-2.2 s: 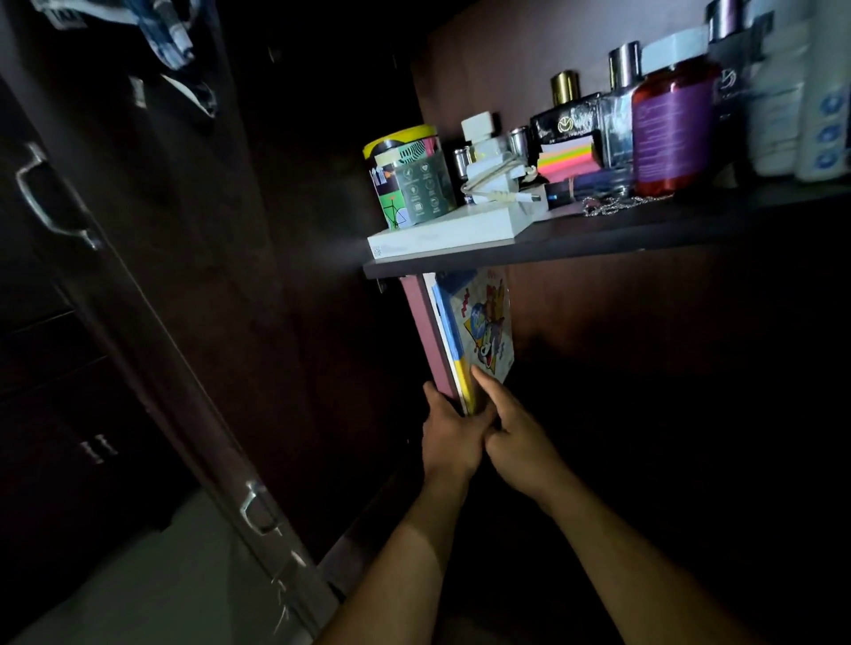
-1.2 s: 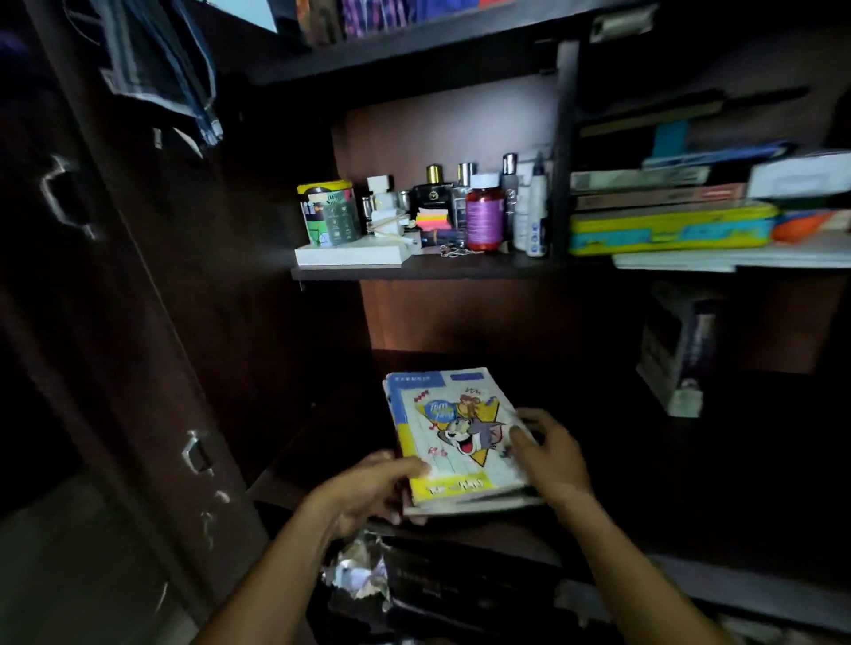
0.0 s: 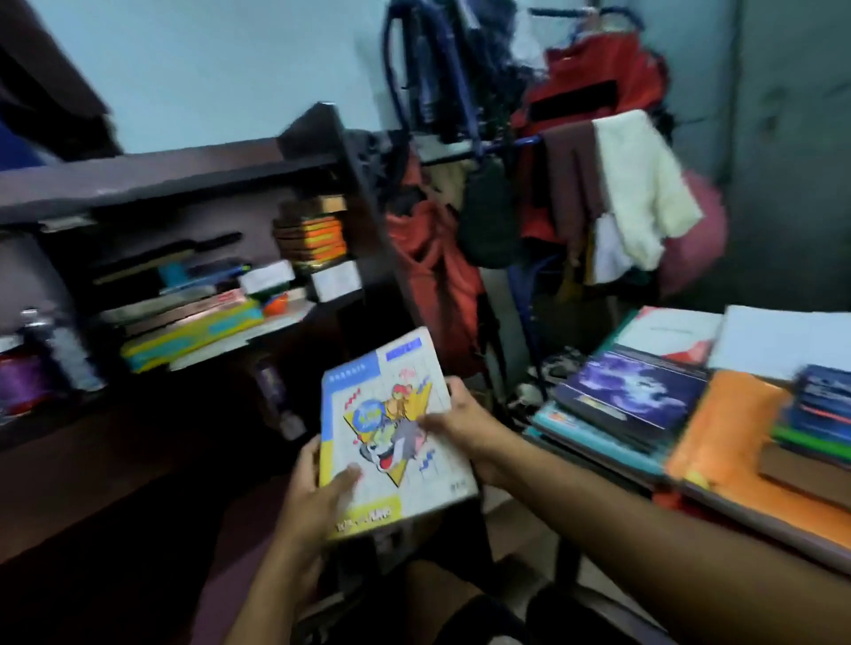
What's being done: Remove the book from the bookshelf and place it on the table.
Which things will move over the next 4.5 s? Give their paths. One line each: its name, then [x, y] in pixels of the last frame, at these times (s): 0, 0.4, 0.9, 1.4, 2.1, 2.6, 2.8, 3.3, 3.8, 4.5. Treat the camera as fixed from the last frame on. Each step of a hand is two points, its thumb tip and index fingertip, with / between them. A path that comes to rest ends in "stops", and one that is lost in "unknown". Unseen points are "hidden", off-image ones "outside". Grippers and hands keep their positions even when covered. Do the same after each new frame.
Tom and Jerry notebooks: [390, 432] [605, 413] [670, 397] [598, 405] [616, 398] [628, 399] stops
maroon hardcover book: [239, 559] [239, 559] [239, 559] [239, 559] [239, 559] [275, 552] [280, 542] [403, 463] [625, 308] [685, 295]
left hand: [360, 471]/[339, 438] [566, 461]/[554, 430] [609, 418]/[605, 376] [553, 418]/[541, 384] [561, 397]/[538, 383] [326, 503]/[307, 497] [289, 571]/[250, 563] [386, 494]/[386, 494] [600, 349]/[584, 338] [628, 295]/[617, 285]
right hand: [422, 426]/[430, 396] [645, 406]/[655, 372] [779, 412]/[744, 387] [702, 396]/[688, 380] [666, 371]/[664, 346] [379, 512]/[400, 497] [308, 576]/[321, 589] [447, 461]/[452, 475] [655, 299]/[646, 308] [727, 344]/[718, 304]

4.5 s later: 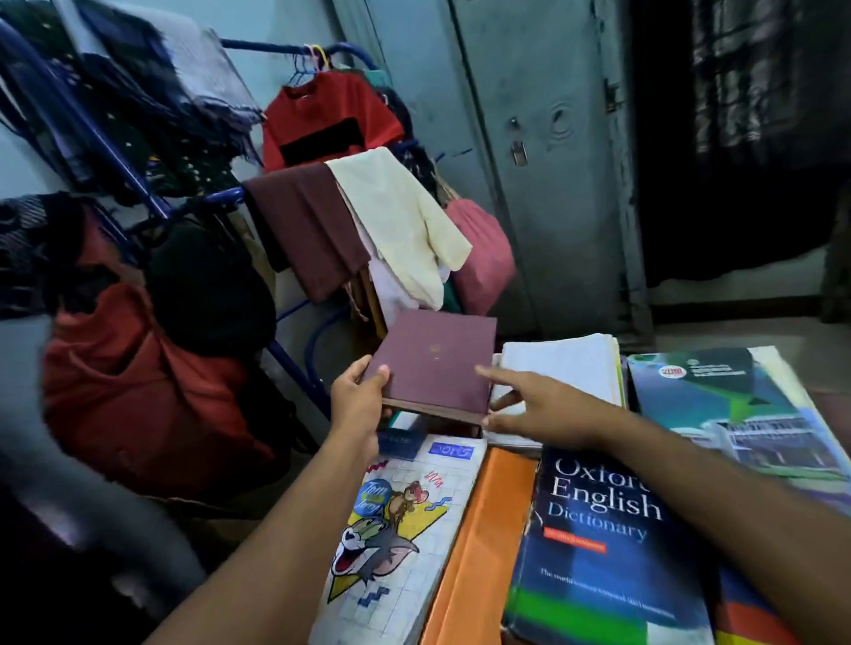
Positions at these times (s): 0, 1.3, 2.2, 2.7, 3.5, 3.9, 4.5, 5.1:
maroon hardcover book: [436, 362] [448, 384] stops
thick purple paperback book: outside outside outside outside outside outside [421, 616] [364, 507]
left hand: [384, 369]/[376, 356] [398, 405]/[367, 415] outside outside outside outside outside [285, 553]/[271, 514]
right hand: [480, 423]/[468, 368] [475, 460]/[464, 427] outside outside outside outside outside outside

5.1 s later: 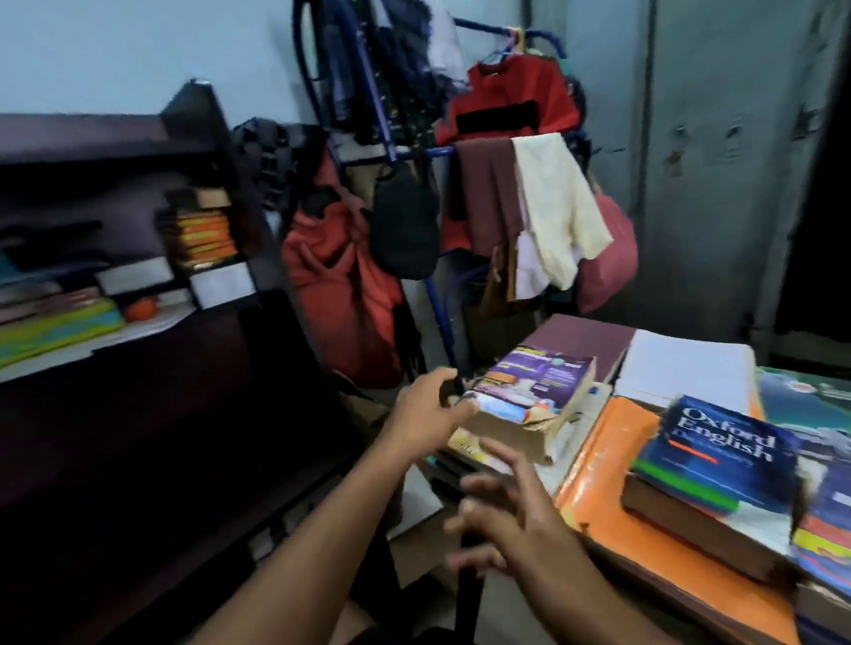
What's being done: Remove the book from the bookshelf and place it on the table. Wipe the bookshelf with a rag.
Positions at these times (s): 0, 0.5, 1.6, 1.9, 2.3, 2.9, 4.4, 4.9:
blue checked rag: hidden hidden hidden hidden outside [181, 461] [162, 441] [199, 439]
left hand: [476, 404]/[460, 382] outside unknown
right hand: [459, 498]/[467, 438] outside unknown

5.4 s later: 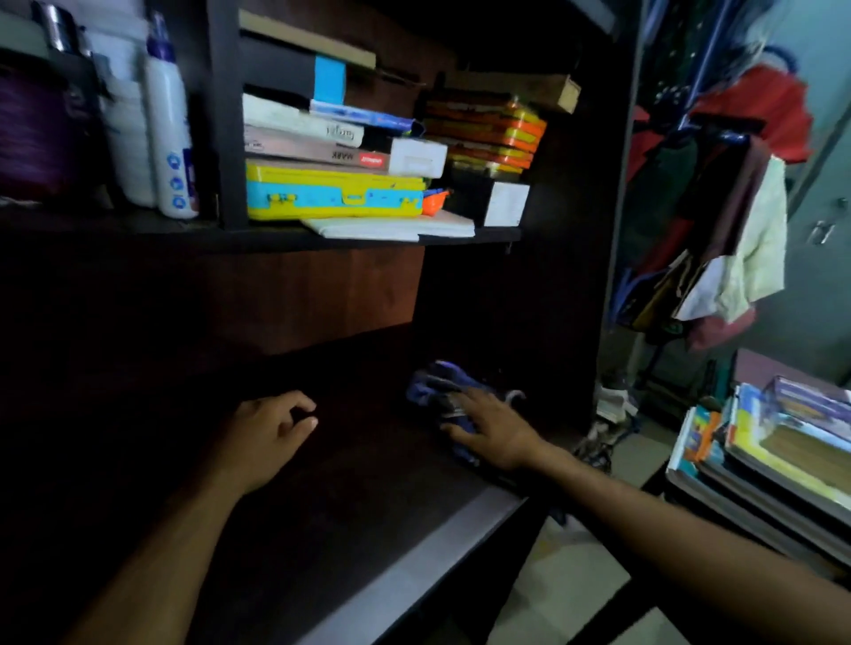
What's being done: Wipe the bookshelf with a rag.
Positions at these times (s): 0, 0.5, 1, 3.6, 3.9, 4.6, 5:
blue checked rag: [449, 402] [456, 406] [450, 296] hidden [329, 370] [421, 402] [303, 526]
left hand: [313, 420]/[315, 411] [304, 412]/[291, 393] [302, 392]/[276, 368] [118, 419]/[99, 382] [124, 418]/[100, 384] [116, 433]/[103, 401] [120, 526]/[116, 478]
right hand: [441, 427]/[442, 398] [453, 429]/[448, 399] [470, 296]/[458, 273] unknown

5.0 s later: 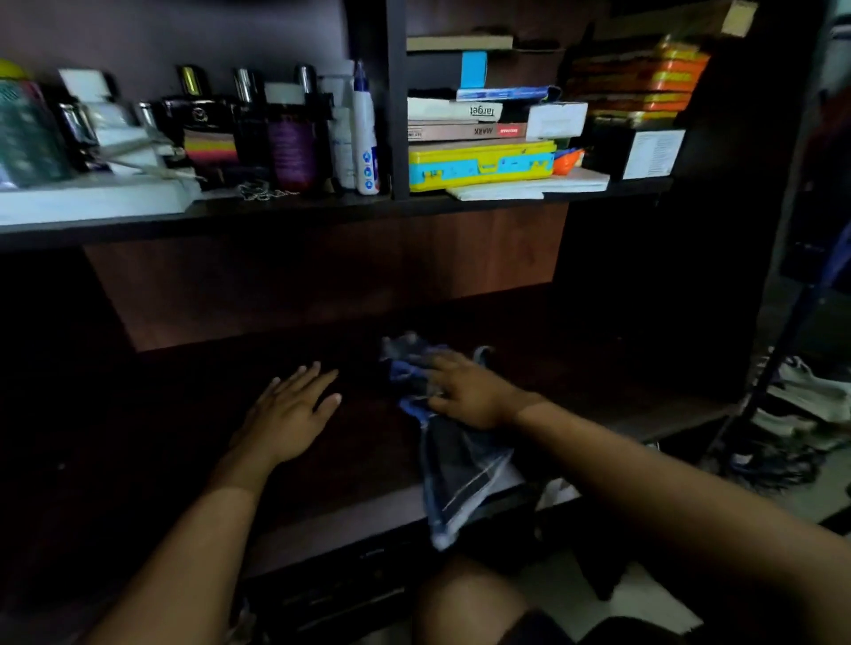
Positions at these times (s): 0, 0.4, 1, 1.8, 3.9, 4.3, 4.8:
blue checked rag: [441, 423] [593, 398] [509, 405] [251, 450] [128, 509] [154, 403] [122, 535]
left hand: [335, 393]/[333, 367] [330, 398]/[327, 377] [239, 427]/[205, 411] [201, 427]/[189, 407] outside outside outside
right hand: [430, 403]/[422, 386] [579, 376]/[594, 358] [485, 382]/[496, 354] [234, 422]/[218, 393] [108, 470]/[98, 460] [157, 384]/[123, 359] [92, 492]/[92, 467]

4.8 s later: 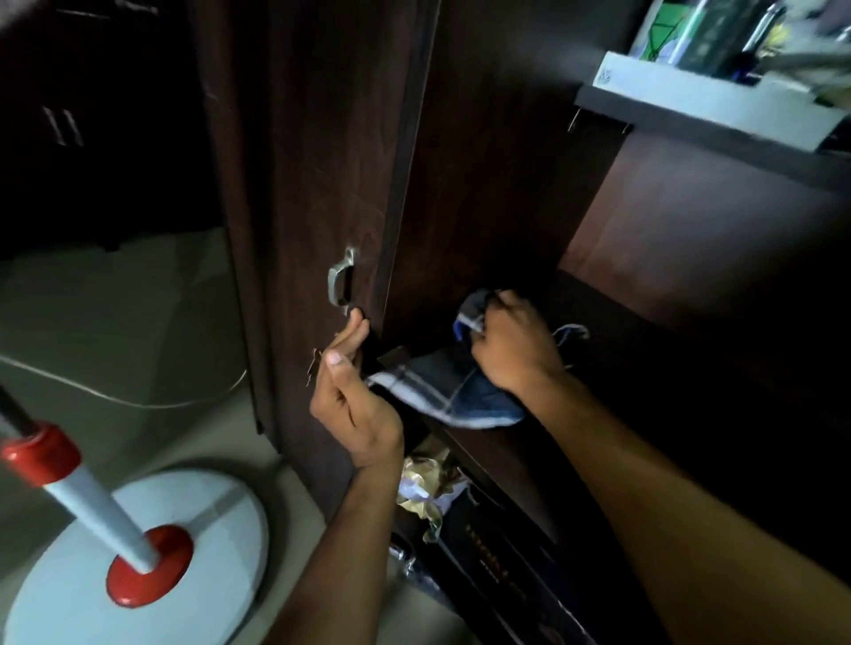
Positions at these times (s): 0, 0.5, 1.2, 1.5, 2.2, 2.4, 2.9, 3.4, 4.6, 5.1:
blue checked rag: [461, 372] [505, 357] [674, 442] outside [793, 509] [812, 431] [770, 350] [685, 309] [543, 195] [540, 233]
left hand: [334, 353]/[364, 327] [330, 380]/[355, 354] [691, 414]/[681, 388] [679, 462]/[659, 417] [655, 416]/[630, 382] [636, 404]/[612, 368] [649, 405]/[625, 366] [627, 396]/[629, 368] [539, 352]/[546, 322] [529, 355]/[541, 322]
right hand: [477, 330]/[487, 315] [542, 345]/[526, 326] [693, 480]/[663, 451] outside/[832, 451] [839, 555]/[808, 517] outside/[849, 442] [783, 384]/[767, 372] [695, 349]/[676, 327] [571, 144]/[558, 155] [550, 208]/[549, 207]

